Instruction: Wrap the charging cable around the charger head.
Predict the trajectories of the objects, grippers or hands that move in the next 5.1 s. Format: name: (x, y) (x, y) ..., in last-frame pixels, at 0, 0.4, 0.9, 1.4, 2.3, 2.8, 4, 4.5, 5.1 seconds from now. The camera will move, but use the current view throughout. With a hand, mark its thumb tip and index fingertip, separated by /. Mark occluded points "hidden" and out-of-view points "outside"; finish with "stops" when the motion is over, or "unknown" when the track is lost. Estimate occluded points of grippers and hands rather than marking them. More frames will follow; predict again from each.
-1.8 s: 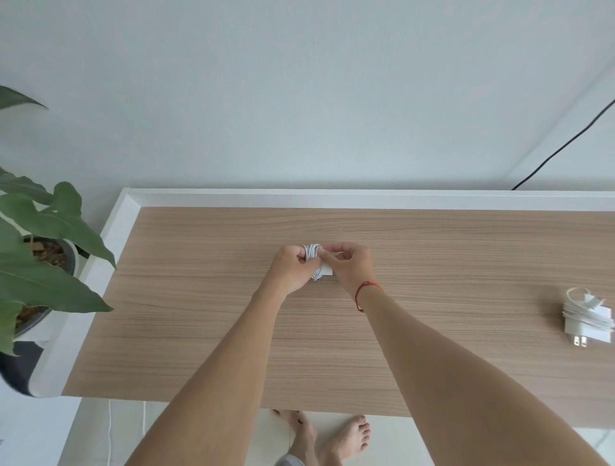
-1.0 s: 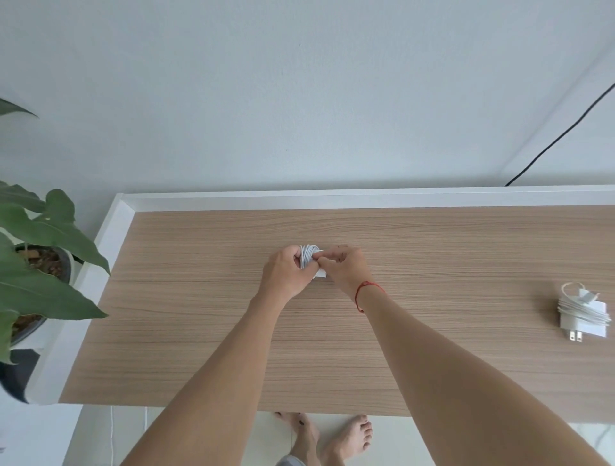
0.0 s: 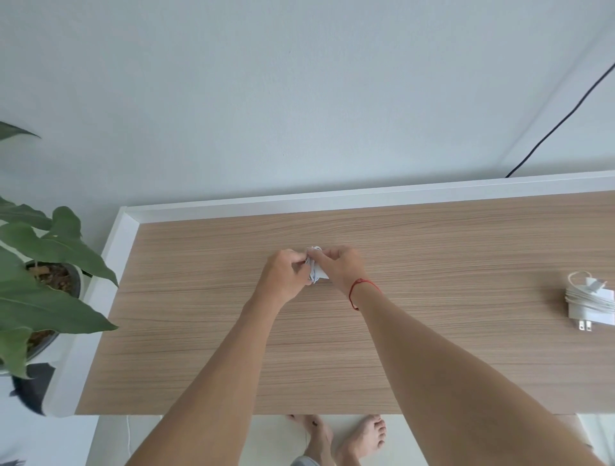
left hand: (306, 264)/(315, 264) (307, 268)/(308, 259) (309, 270)/(307, 263) (311, 266)/(313, 263) (295, 270)/(299, 267) (317, 273)/(316, 272) (298, 279)/(303, 272) (318, 273)/(318, 272) (322, 268)/(320, 261)
right hand: (309, 250)/(321, 273) (305, 250)/(308, 265) (304, 253)/(307, 264) (313, 256)/(327, 268) (314, 257)/(320, 252) (308, 257)/(312, 257) (310, 258)/(313, 258) (310, 258)/(312, 261) (314, 249)/(316, 263)

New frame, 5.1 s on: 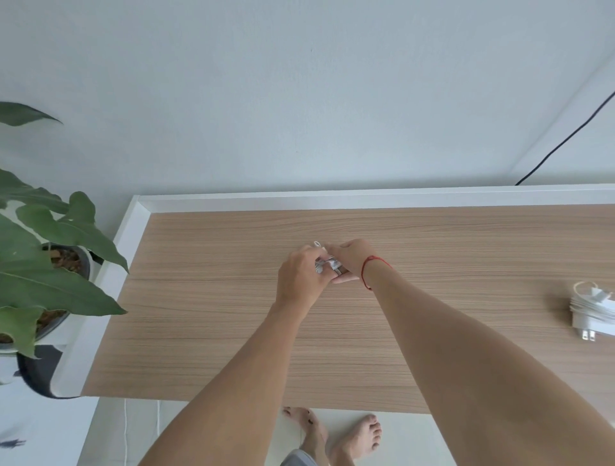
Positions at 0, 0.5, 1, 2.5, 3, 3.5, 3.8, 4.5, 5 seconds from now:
left hand: (330, 265)/(328, 258) (329, 263)/(326, 260) (327, 267)/(323, 254) (322, 261)/(326, 259) (323, 269)/(324, 255) (314, 263)/(314, 256) (320, 266)/(327, 265) (317, 264)/(315, 274) (321, 267)/(320, 273)
right hand: (322, 246)/(324, 260) (334, 261)/(324, 256) (329, 260)/(323, 253) (331, 265)/(326, 257) (338, 264)/(328, 256) (325, 254)/(323, 257) (323, 253)/(321, 259) (323, 252)/(324, 256) (328, 261)/(326, 256)

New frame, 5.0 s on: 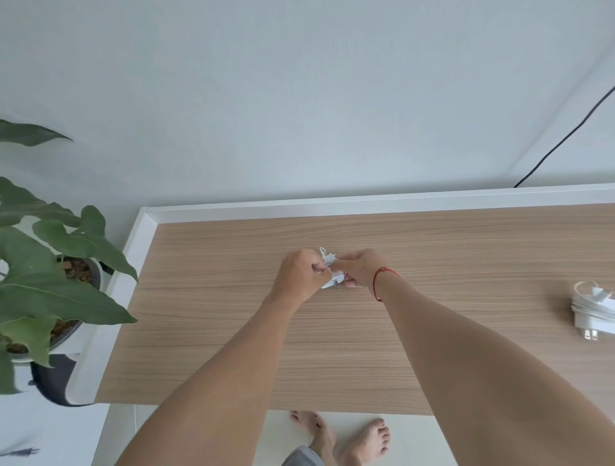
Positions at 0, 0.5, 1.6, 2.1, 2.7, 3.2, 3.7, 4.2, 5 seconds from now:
white charger with wrapped cable: (332, 272) (331, 269) (331, 272) (326, 278) (326, 282) (325, 284) stops
left hand: (324, 273)/(323, 278) (325, 269)/(327, 269) (325, 266)/(325, 257) (325, 273)/(329, 260) (330, 279)/(327, 271) (328, 271)/(320, 275) (324, 271)/(316, 276) stops
right hand: (330, 266)/(328, 261) (329, 268)/(328, 264) (333, 271)/(327, 264) (336, 274)/(328, 268) (333, 273)/(325, 268) (336, 275)/(326, 271) (331, 279)/(323, 279) stops

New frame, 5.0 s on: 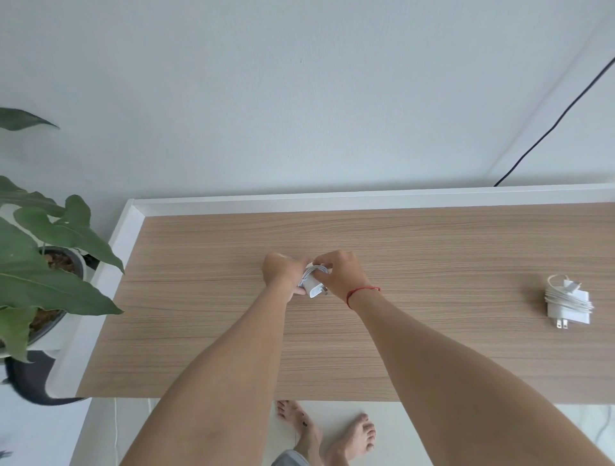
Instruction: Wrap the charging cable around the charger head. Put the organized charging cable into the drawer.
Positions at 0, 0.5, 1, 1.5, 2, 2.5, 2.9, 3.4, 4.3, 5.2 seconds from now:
white charger with wrapped cable: (313, 282) (315, 284) (416, 285) (503, 293) (510, 288) (520, 295) stops
white drawer with wooden front: hidden hidden hidden hidden hidden (462, 438) (462, 438) (413, 396) (402, 408) outside
left hand: (310, 265)/(304, 270) (312, 263)/(304, 279) (431, 264)/(416, 278) (521, 282)/(519, 284) (491, 299)/(489, 319) (420, 352)/(410, 364) (402, 405)/(403, 401) (375, 391)/(379, 395) (375, 416)/(375, 422) (429, 442)/(419, 439)
right hand: (318, 272)/(312, 271) (320, 276)/(317, 270) (438, 286)/(436, 278) (538, 301)/(529, 286) (539, 305)/(526, 294) (469, 366)/(456, 343) (482, 439)/(468, 446) (439, 401)/(432, 396) (453, 432)/(441, 428) (499, 450)/(495, 465)

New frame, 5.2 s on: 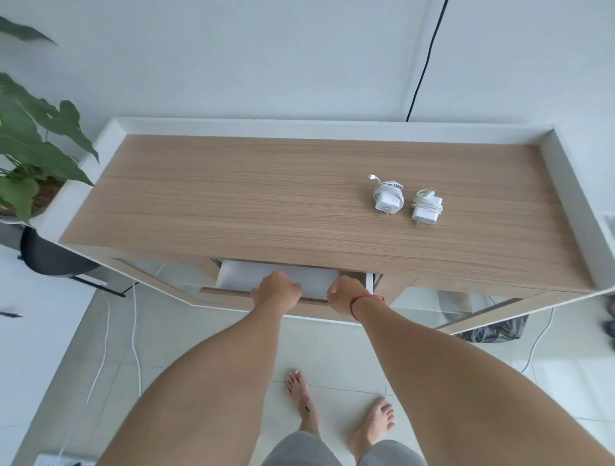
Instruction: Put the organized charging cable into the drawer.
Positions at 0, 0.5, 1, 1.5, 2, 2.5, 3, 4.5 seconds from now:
white charger with wrapped cable: (388, 197) (388, 197) (391, 196) (384, 208) (303, 242) (282, 313) (285, 321) hidden
white charger with wrapped cable: (427, 208) (427, 208) (423, 200) (419, 207) (337, 239) (314, 312) (322, 331) hidden
white drawer with wooden front: (293, 285) (329, 299) stops
left hand: (290, 285)/(287, 288) (332, 221)/(332, 230) (406, 184)/(377, 185) (398, 200)/(379, 196) (316, 236)/(297, 231) (296, 306)/(282, 302) (289, 312)/(277, 309) (267, 233)/(245, 235)
right hand: (339, 296)/(333, 304) (386, 223)/(380, 230) (406, 206)/(426, 187) (405, 209)/(417, 200) (326, 240)/(327, 228) (309, 320)/(303, 304) (313, 322)/(308, 311) (316, 258)/(322, 231)

